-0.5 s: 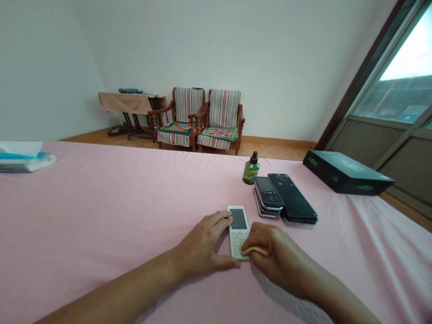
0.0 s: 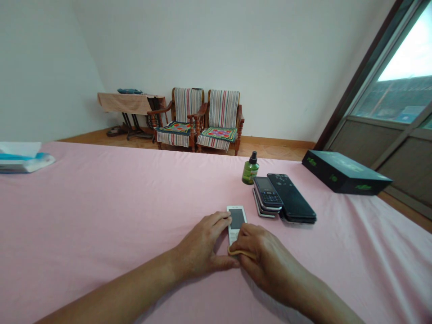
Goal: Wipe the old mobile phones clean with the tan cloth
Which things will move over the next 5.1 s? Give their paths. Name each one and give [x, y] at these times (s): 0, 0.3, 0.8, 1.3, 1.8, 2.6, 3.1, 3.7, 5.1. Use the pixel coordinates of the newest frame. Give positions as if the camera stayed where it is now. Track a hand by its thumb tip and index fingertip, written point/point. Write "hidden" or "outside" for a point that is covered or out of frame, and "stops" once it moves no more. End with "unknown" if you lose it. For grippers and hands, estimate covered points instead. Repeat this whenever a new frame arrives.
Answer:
tan cloth: [241, 253] [254, 250] [247, 250] [253, 249] [243, 255] [250, 251] [257, 247] [261, 241] [259, 243]
left hand: [239, 268]/[239, 223] [238, 270]/[239, 221] [240, 270]/[239, 223] [241, 273]/[239, 223] [242, 268]/[241, 224] [241, 269]/[240, 221] [240, 269]/[239, 221] [237, 256]/[236, 213] [235, 254]/[238, 213]
right hand: [244, 256]/[238, 269] [260, 254]/[252, 266] [251, 255]/[244, 267] [258, 254]/[248, 260] [246, 257]/[239, 270] [254, 256]/[246, 265] [260, 250]/[251, 256] [263, 246]/[251, 250] [261, 247]/[250, 251]

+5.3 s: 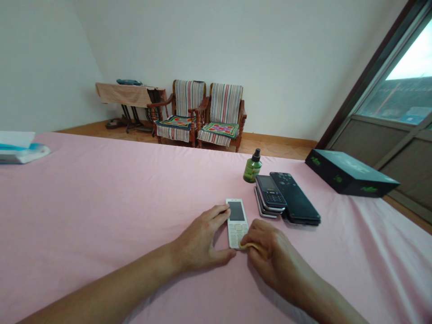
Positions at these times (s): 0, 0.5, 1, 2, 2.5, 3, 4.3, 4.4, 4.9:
tan cloth: [251, 246] [243, 248] [257, 239] [247, 246] [255, 246] [257, 250] [239, 251] [240, 252] [251, 252]
left hand: [233, 254]/[240, 213] [229, 243]/[239, 216] [234, 254]/[238, 216] [233, 256]/[235, 214] [232, 256]/[237, 214] [233, 256]/[237, 214] [224, 243]/[237, 217] [224, 244]/[237, 216] [233, 262]/[237, 218]
right hand: [255, 250]/[241, 256] [251, 252]/[237, 260] [262, 243]/[250, 245] [252, 251]/[239, 258] [261, 248]/[251, 256] [261, 252]/[250, 260] [243, 251]/[243, 268] [249, 251]/[245, 268] [257, 252]/[244, 261]

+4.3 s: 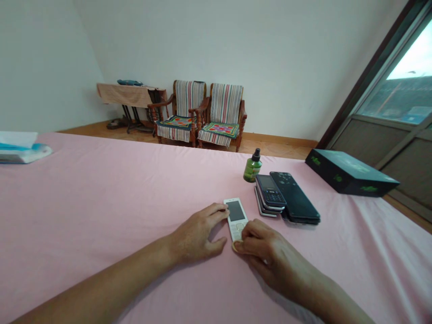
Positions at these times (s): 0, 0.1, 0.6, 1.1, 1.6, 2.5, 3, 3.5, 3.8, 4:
tan cloth: [239, 249] [240, 251] [250, 251] [254, 234] [253, 239] [255, 223] [249, 242] [239, 237] [232, 228] [231, 233]
left hand: [224, 242]/[237, 216] [224, 243]/[237, 215] [233, 260]/[237, 217] [232, 261]/[237, 217] [233, 262]/[236, 217] [232, 260]/[239, 217] [234, 266]/[238, 218] stops
right hand: [243, 250]/[243, 266] [249, 250]/[245, 266] [257, 251]/[244, 260] [249, 234]/[244, 242] [254, 244]/[245, 245] [251, 223]/[245, 225] [248, 241]/[239, 245] [238, 236]/[229, 243] [231, 230]/[221, 234] [233, 232]/[222, 238]

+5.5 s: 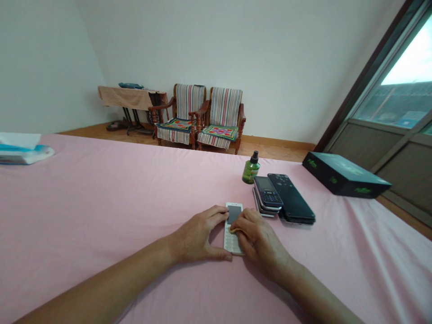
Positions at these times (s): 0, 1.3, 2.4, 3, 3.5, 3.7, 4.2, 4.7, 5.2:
tan cloth: [237, 230] [243, 237] [248, 230] [247, 238] [241, 232] [235, 234] [243, 238] [257, 225] [259, 223]
left hand: [233, 265]/[239, 219] [233, 263]/[239, 218] [233, 264]/[239, 218] [233, 263]/[238, 217] [233, 263]/[238, 218] [234, 264]/[239, 221] [232, 262]/[238, 218] [232, 257]/[237, 238] [232, 256]/[237, 239]
right hand: [241, 232]/[230, 235] [244, 239]/[235, 246] [250, 232]/[239, 233] [250, 239]/[240, 243] [242, 232]/[229, 235] [235, 234]/[225, 240] [244, 239]/[231, 241] [250, 224]/[244, 226] [248, 221]/[243, 223]

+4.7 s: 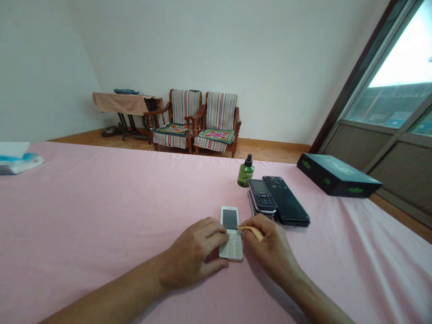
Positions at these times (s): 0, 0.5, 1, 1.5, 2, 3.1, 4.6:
tan cloth: [252, 230] [254, 228] [248, 231] [256, 220] [245, 232] [240, 245] [252, 222]
left hand: [227, 265]/[232, 244] [227, 264]/[232, 246] [228, 256]/[236, 236] [218, 250]/[227, 253] [219, 248]/[224, 254] [218, 250]/[222, 247] [211, 239]/[213, 244]
right hand: [245, 229]/[239, 231] [243, 226]/[238, 228] [236, 229]/[232, 235] [252, 217]/[243, 211] [242, 229]/[229, 224] [235, 239]/[223, 240] [248, 218]/[239, 210]

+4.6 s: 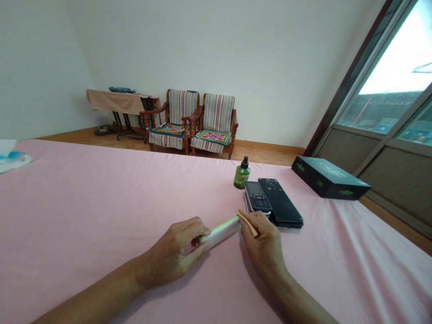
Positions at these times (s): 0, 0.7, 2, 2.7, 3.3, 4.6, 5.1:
white keypad phone: [220, 233] [222, 232] [215, 224] [220, 224] [223, 229] stops
tan cloth: [248, 224] [251, 221] [245, 231] [246, 229] [250, 217] [234, 227] [232, 226]
left hand: [207, 242]/[209, 246] [205, 240]/[208, 245] [206, 223]/[207, 217] [206, 233]/[215, 226] [207, 246]/[210, 249] stops
right hand: [243, 220]/[235, 212] [245, 214]/[238, 216] [243, 229]/[236, 235] [239, 224]/[233, 224] [247, 216]/[239, 215] [236, 228]/[224, 223] [237, 230]/[224, 220]

